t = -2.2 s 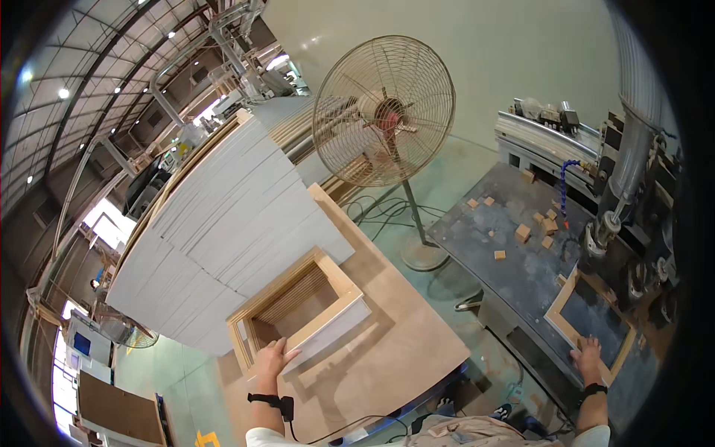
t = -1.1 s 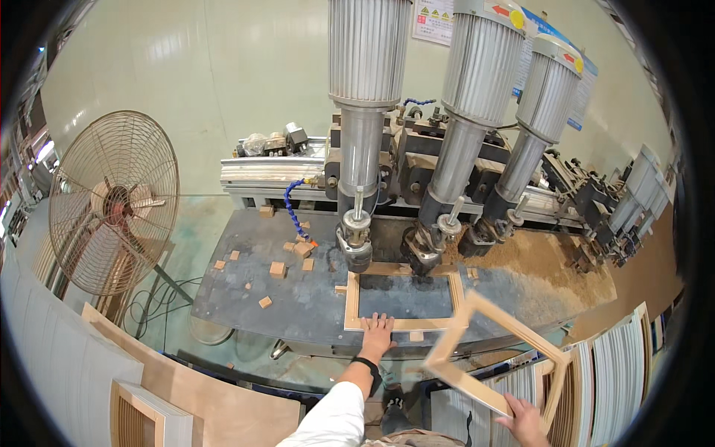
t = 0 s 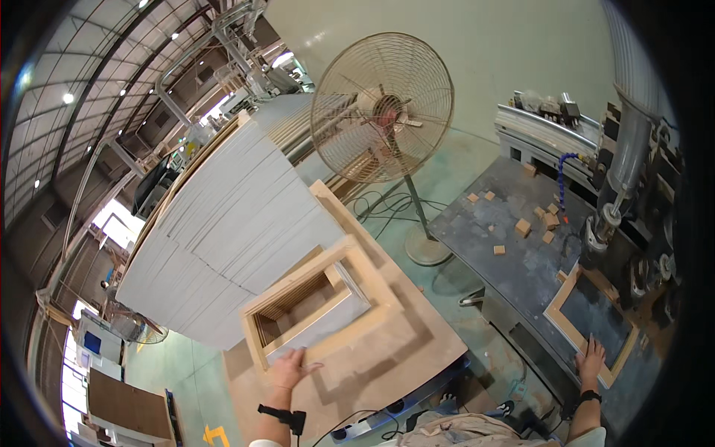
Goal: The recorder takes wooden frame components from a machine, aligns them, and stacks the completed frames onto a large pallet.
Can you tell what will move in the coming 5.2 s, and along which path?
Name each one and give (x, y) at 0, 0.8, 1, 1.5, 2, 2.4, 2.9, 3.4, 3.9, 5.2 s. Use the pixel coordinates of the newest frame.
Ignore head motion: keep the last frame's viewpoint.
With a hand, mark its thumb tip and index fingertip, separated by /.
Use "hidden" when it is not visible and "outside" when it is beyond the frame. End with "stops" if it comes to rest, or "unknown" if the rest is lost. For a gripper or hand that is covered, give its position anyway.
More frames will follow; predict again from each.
rectangular wooden frame: (321, 306) (327, 287) (327, 287) (327, 287) (327, 287) hidden hidden hidden hidden hidden
rectangular wooden frame: (593, 324) (598, 319) (598, 319) (576, 348) (439, 339) (294, 300) (314, 275) (314, 275) (314, 275) hidden
rectangular wooden frame: hidden hidden hidden (597, 355) (590, 324) (593, 320) (593, 322) (593, 322) (593, 321) (280, 310)
left hand: (322, 365)/(308, 353) (347, 328)/(329, 311) (516, 329)/(520, 307) (535, 377)/(548, 367) (391, 389)/(400, 374) (296, 347)/(282, 336) (333, 276)/(314, 272) (348, 263)/(329, 247) (567, 359)/(578, 337) (302, 355)/(287, 339)

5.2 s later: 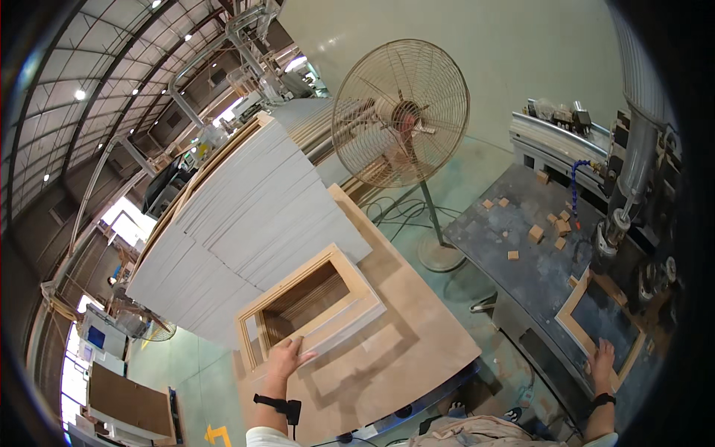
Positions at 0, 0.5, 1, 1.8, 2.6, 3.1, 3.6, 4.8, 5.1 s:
rectangular wooden frame: (306, 307) (299, 296) (375, 289) (375, 289) hidden hidden hidden hidden hidden
rectangular wooden frame: (602, 325) (606, 332) (606, 332) (566, 377) (310, 306) (307, 298) (344, 272) (344, 272) hidden
rectangular wooden frame: hidden hidden hidden (611, 354) (599, 327) (601, 331) (601, 331) (383, 302) (303, 300)
left hand: (318, 355)/(304, 339) (317, 336)/(306, 322) (483, 331)/(482, 304) (526, 401)/(537, 392) (316, 351)/(298, 340) (307, 340)/(293, 328) (560, 341)/(566, 321) (354, 362)/(346, 345) (300, 339)/(284, 331)

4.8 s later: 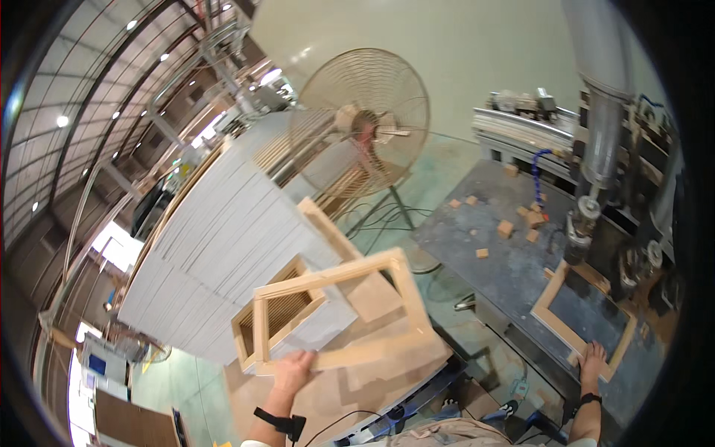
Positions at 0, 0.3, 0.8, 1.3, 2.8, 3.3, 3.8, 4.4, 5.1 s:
rectangular wooden frame: (341, 314) (271, 316) (273, 313) (294, 296) hidden hidden hidden hidden hidden
rectangular wooden frame: (585, 316) (585, 314) (586, 315) (586, 315) (263, 318) (270, 310) (291, 299) (291, 299) hidden
rectangular wooden frame: hidden hidden hidden hidden (578, 315) (583, 317) (590, 313) (525, 370) (272, 315)
left hand: (323, 371)/(313, 356) (275, 353)/(260, 346) (278, 351)/(262, 342) (468, 311)/(462, 288) (277, 351)/(262, 345) (284, 347)/(264, 330) (552, 345)/(560, 322) (478, 392)/(488, 384) (282, 364)/(264, 357)

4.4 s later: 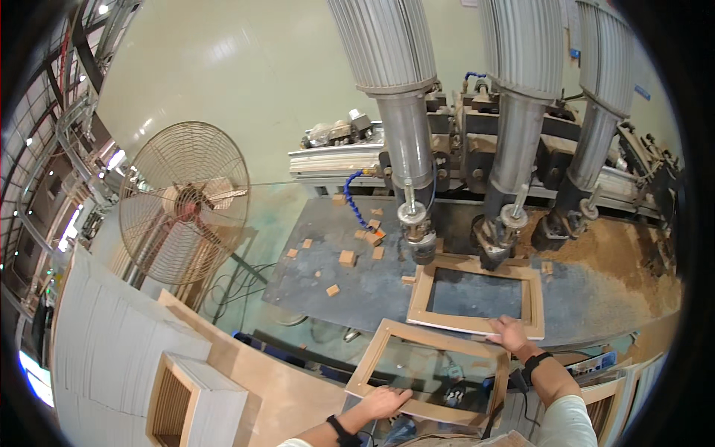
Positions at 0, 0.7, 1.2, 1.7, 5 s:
rectangular wooden frame: (429, 373) (169, 416) (170, 410) (172, 393) hidden
left hand: (400, 407)/(405, 396) outside (198, 444)/(184, 441) (359, 354)/(345, 338) (387, 413)/(397, 401)
right hand: (490, 342)/(492, 324) (480, 325)/(479, 301) unknown

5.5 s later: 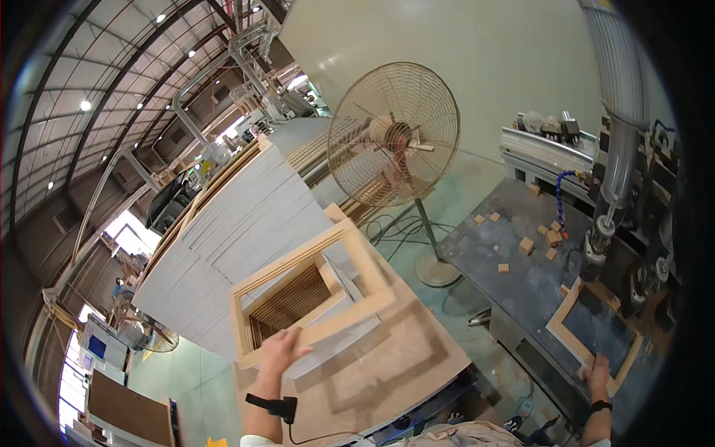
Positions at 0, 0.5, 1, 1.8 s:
rectangular wooden frame: (312, 293) (285, 300) (330, 292) (330, 292)
rectangular wooden frame: (595, 333) (601, 335) (601, 335) (522, 377)
left hand: (317, 349)/(303, 331) (302, 338)/(291, 329) (490, 326)/(493, 307) (488, 396)/(498, 389)

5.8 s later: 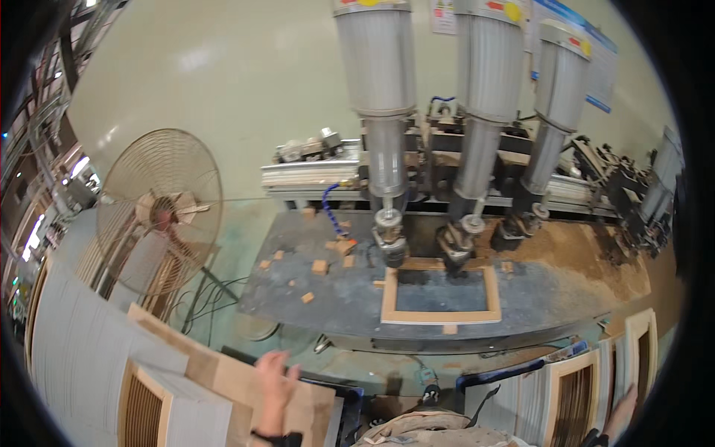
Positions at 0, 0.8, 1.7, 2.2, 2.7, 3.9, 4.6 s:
rectangular wooden frame: (440, 292) (407, 358) (111, 441) (173, 391) stops
rectangular wooden frame: (640, 363) (445, 296) (438, 291) (440, 292) (440, 292) (384, 385) (177, 421)
left hand: (299, 372)/(289, 359) (381, 396)/(385, 384) outside (160, 444)/(135, 441) (154, 380)/(136, 368) (377, 427)/(381, 410) outside
right hand: (631, 391)/(632, 387) (453, 335)/(455, 319) (445, 320)/(441, 305) unknown

